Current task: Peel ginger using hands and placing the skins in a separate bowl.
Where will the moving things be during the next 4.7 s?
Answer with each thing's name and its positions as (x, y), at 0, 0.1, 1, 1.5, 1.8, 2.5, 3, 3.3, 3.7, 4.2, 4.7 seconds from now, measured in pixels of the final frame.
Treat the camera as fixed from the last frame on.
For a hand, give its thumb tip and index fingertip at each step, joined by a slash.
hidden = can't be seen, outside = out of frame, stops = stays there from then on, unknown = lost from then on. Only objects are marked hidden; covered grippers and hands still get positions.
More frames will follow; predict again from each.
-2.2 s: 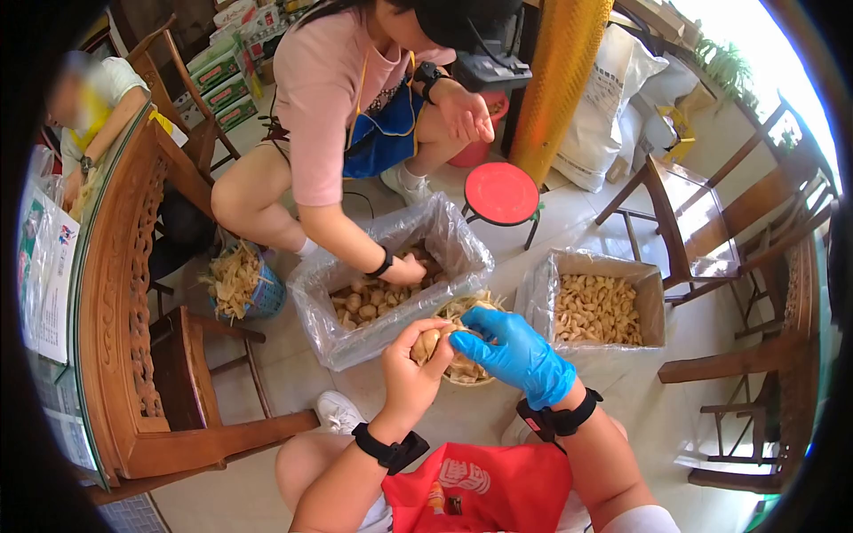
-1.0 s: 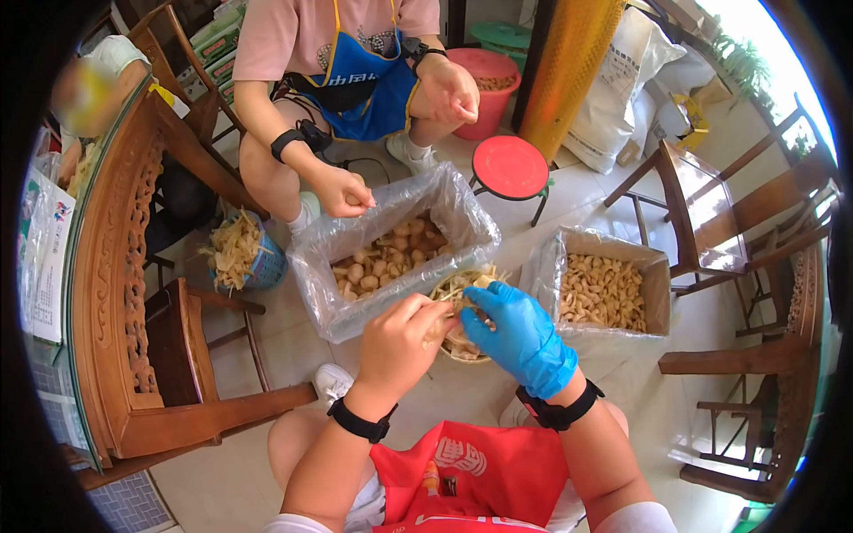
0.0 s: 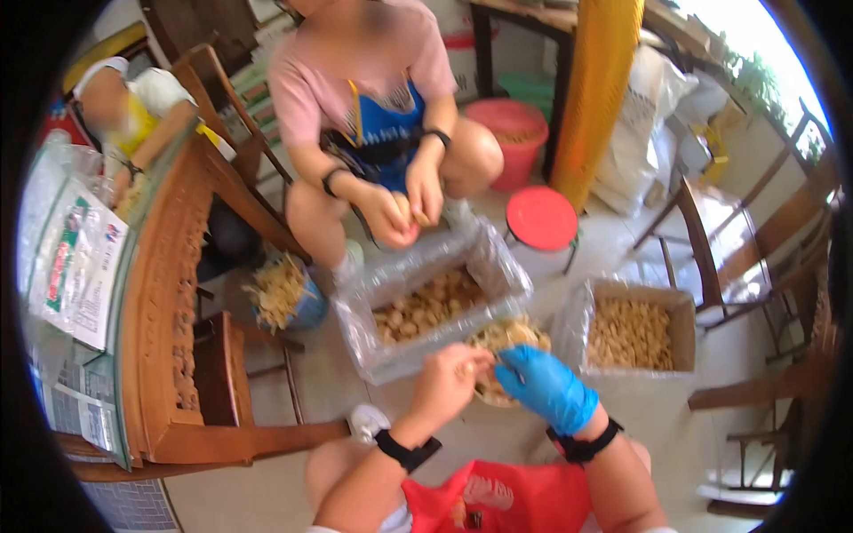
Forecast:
tan garlic bulb piece: (468, 368) (469, 368) (509, 326) (535, 313) (575, 290) (483, 311) (478, 326) (491, 334) (507, 340) stops
left hand: (476, 361)/(487, 353) (488, 366)/(489, 359) (474, 360)/(472, 350) (611, 352)/(594, 318) (570, 344)/(565, 333) (480, 321)/(487, 313) (481, 340)/(477, 313) (484, 352)/(488, 330) (507, 352)/(505, 329) (511, 346)/(510, 334) (514, 342)/(507, 332)
right hand: (501, 370)/(506, 365) (509, 369)/(515, 364) (533, 315)/(527, 329) (550, 297)/(534, 309) (577, 282)/(558, 282) (499, 316)/(500, 296) (489, 338)/(496, 320) (490, 348)/(504, 344) (518, 343)/(525, 343) (525, 344)/(533, 347) (586, 308)/(587, 303)

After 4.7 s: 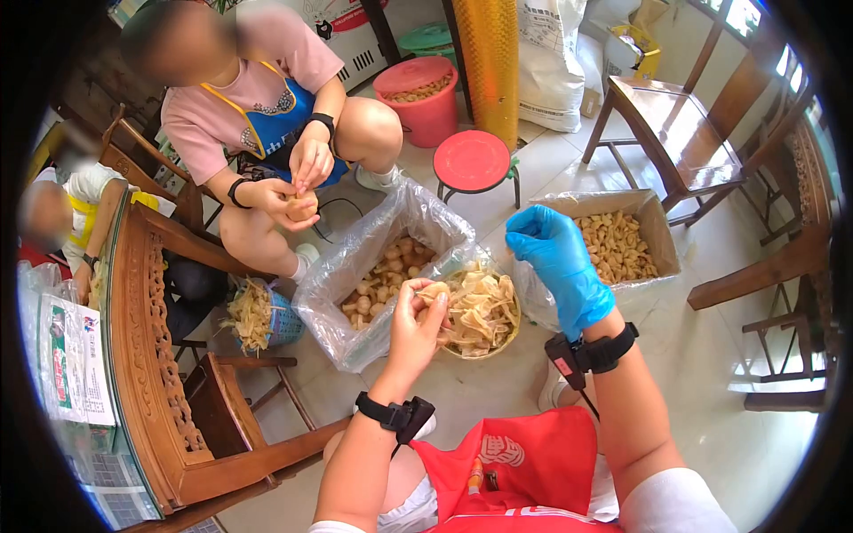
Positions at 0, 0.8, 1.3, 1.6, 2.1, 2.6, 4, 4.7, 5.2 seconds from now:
tan garlic bulb piece: (431, 294) (434, 307) (441, 307) (439, 301) (444, 310) (438, 314) (445, 293) (444, 313) (434, 292)
left hand: (442, 296)/(435, 287) (449, 305)/(441, 288) (449, 320)/(437, 287) (451, 315)/(438, 288) (458, 312)/(447, 292) (455, 315)/(442, 292) (451, 301)/(449, 275) (462, 315)/(455, 296) (438, 294)/(444, 281)
right hand: (506, 239)/(507, 233) (500, 268)/(502, 234) (451, 305)/(451, 299) (452, 298)/(450, 288) (458, 310)/(455, 295) (450, 309)/(448, 294) (465, 278)/(460, 274) (471, 307)/(456, 291) (454, 295)/(449, 278)

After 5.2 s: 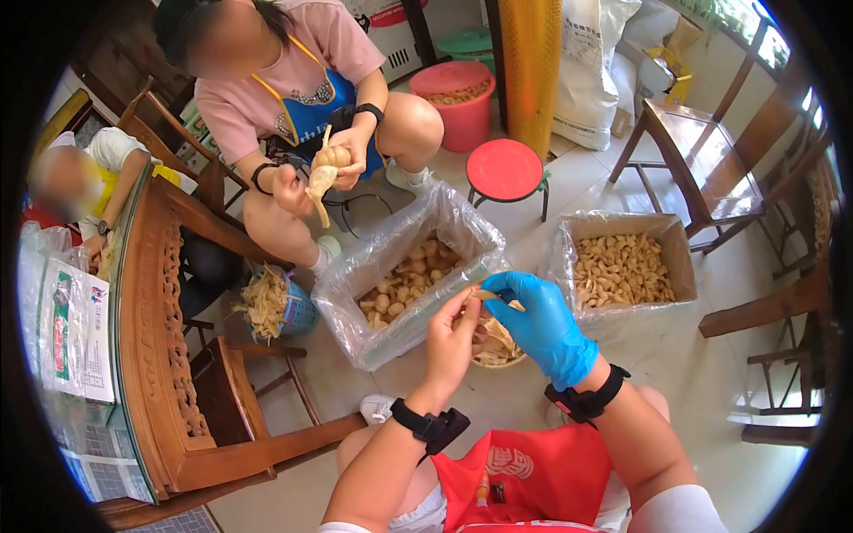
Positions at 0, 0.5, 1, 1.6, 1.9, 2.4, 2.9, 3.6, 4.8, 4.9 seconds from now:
tan garlic bulb piece: (473, 297) (479, 307) (496, 311) (471, 319) (489, 318) (483, 317) (495, 310) (494, 297) (479, 304) (477, 307)
left hand: (477, 300)/(482, 288) (486, 312)/(487, 300) (492, 318)/(489, 298) (485, 308)/(489, 301) (502, 314)/(508, 311) (503, 305)/(507, 297) (504, 306)/(501, 305) (500, 305)/(501, 305) (482, 303)/(485, 306) (486, 307)/(488, 309)
right hand: (494, 302)/(490, 285) (503, 300)/(502, 292) (508, 293)/(499, 295) (600, 246)/(608, 232) (503, 313)/(515, 300) (604, 246)/(617, 230) (514, 315)/(522, 308) (504, 315)/(515, 316) (503, 309)/(498, 295) (500, 311)/(502, 303)

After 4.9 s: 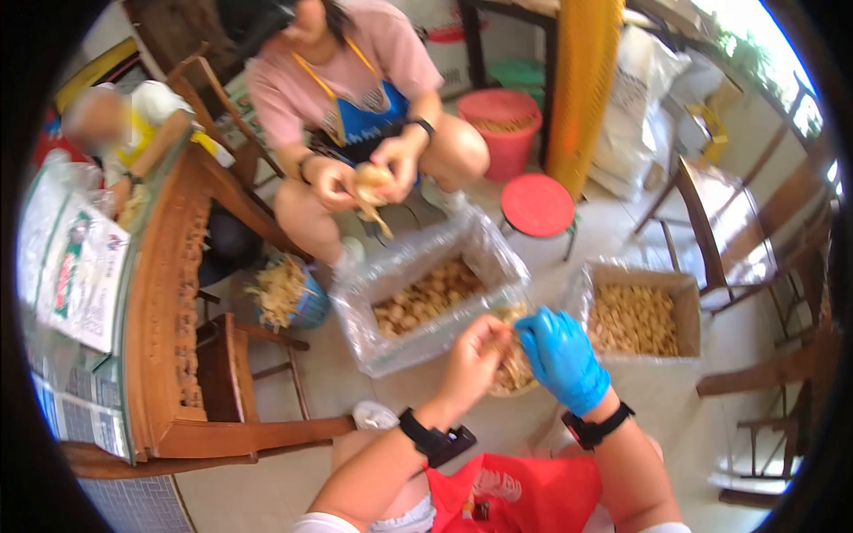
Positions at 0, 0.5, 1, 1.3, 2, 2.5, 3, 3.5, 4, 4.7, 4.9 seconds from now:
tan garlic bulb piece: (501, 333) (496, 341) (479, 332) (501, 333) (516, 332) (575, 317) hidden hidden hidden hidden hidden
left hand: (509, 335)/(510, 337) (511, 334)/(515, 334) (493, 318)/(500, 321) (502, 327)/(506, 325) (508, 330)/(511, 327) (526, 346)/(523, 342) (520, 341)/(517, 336) (508, 340)/(505, 334) (507, 345)/(506, 339) (488, 379)/(492, 343) (462, 380)/(472, 353)
right hand: (522, 340)/(525, 334) (582, 289)/(574, 307) (524, 356)/(530, 316) (502, 342)/(518, 337) (520, 314)/(529, 341) (571, 301)/(577, 323) (652, 291)/(669, 280) (640, 290)/(645, 290) (627, 295)/(630, 296) (486, 310)/(479, 288) (450, 306)/(446, 287)

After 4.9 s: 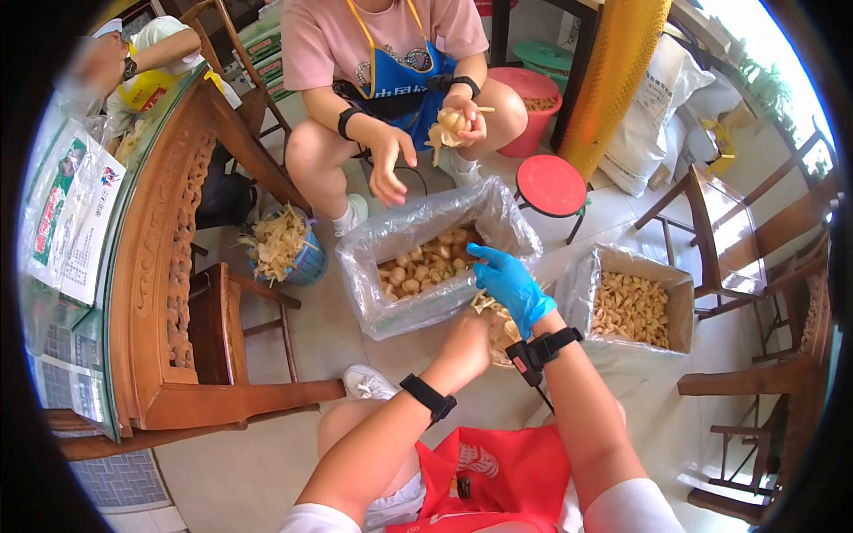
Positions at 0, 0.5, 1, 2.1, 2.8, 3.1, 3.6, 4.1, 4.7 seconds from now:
tan garlic clove cluster: hidden hidden hidden (461, 268) (484, 292) (454, 273) (426, 267) (477, 276) (500, 301)
left hand: (481, 346)/(493, 319) (481, 334)/(490, 321) (516, 358)/(520, 337) (469, 266)/(467, 257) (486, 281)/(493, 281) (456, 265)/(465, 266) (443, 275)/(435, 262) (478, 280)/(480, 259) (500, 297)/(504, 280)
right hand: (477, 268)/(471, 250) (568, 293)/(589, 259) (608, 313)/(643, 299) (474, 272)/(475, 253) (498, 296)/(499, 283) (475, 294)/(475, 279) (558, 235)/(556, 243) (666, 264)/(669, 263) (510, 287)/(514, 290)

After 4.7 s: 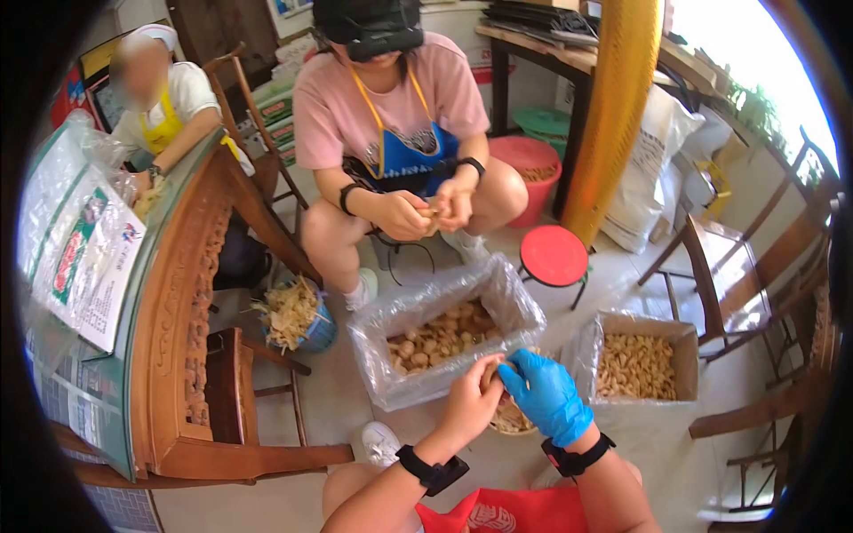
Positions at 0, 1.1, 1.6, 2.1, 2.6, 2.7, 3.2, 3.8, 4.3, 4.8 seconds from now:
tan garlic clove cluster: (497, 373) (489, 366) (484, 359) (479, 352) (461, 355) (467, 360) (469, 362) (475, 365) (471, 365) (472, 376)
left hand: (497, 369)/(500, 353) (499, 364)/(500, 356) (479, 352)/(497, 357) (462, 348)/(484, 350) (457, 351)/(464, 344) (462, 360)/(469, 349) (473, 363)/(478, 344) (478, 364)/(481, 345) (470, 363)/(478, 355) (473, 368)/(482, 362)
right hand: (505, 361)/(510, 362) (501, 367)/(498, 353) (496, 362)/(490, 351) (494, 369)/(491, 359) (527, 337)/(525, 338) (533, 335)/(531, 336) (550, 344)/(549, 341) (503, 350)/(508, 347) (478, 369)/(490, 367) (476, 378)/(489, 376)

